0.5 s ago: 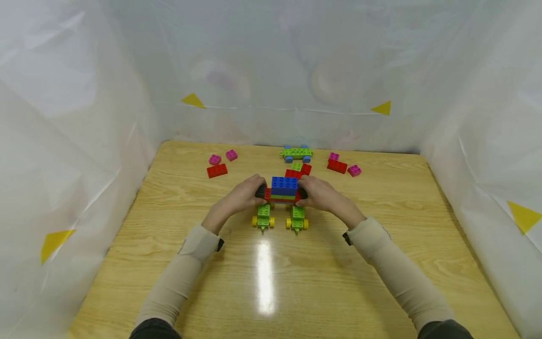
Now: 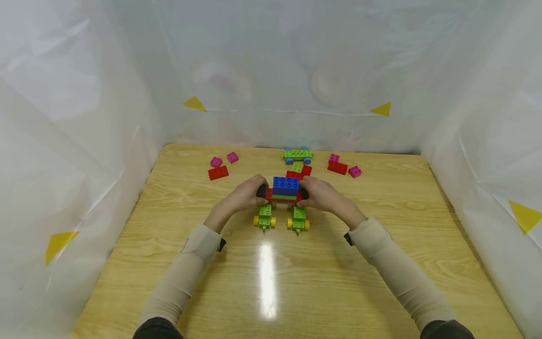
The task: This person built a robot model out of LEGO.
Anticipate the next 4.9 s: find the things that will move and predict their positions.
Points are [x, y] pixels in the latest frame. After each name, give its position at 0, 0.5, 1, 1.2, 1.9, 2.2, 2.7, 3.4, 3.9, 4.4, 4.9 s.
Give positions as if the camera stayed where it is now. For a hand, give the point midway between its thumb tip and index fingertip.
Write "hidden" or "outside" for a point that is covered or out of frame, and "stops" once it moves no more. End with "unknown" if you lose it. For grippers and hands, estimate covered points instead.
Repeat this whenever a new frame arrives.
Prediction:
red 2x4 brick: [337, 168] [337, 168] [337, 168] [337, 168] [337, 167] [336, 167] [333, 168] [317, 162] [306, 179] [303, 183] [303, 183]
right hand: [301, 200] [302, 201] [301, 201] [300, 200] [339, 167] [341, 166] [338, 172] [318, 163] [306, 182] [302, 186] [300, 187]

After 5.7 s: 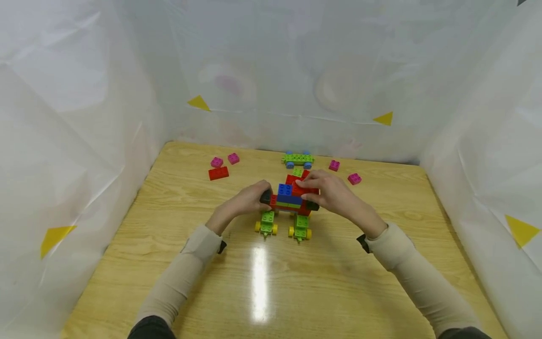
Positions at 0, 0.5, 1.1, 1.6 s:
left hand: [274, 202] [274, 202] [275, 203] [253, 186]

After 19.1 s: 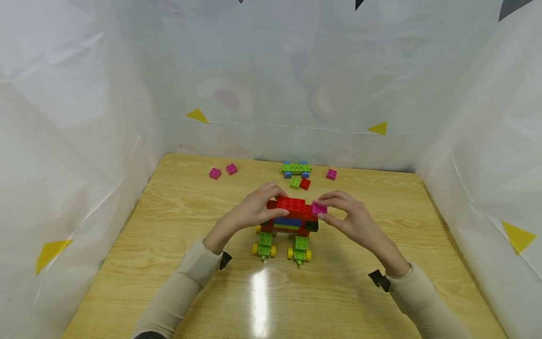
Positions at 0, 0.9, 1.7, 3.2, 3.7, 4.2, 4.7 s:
pink 2x2 brick: [331, 174] [331, 174] [331, 174] [330, 178] [328, 183] [330, 185] [334, 193]
right hand: [320, 212] [320, 214] [335, 177] [333, 178] [330, 182] [332, 186] [338, 195]

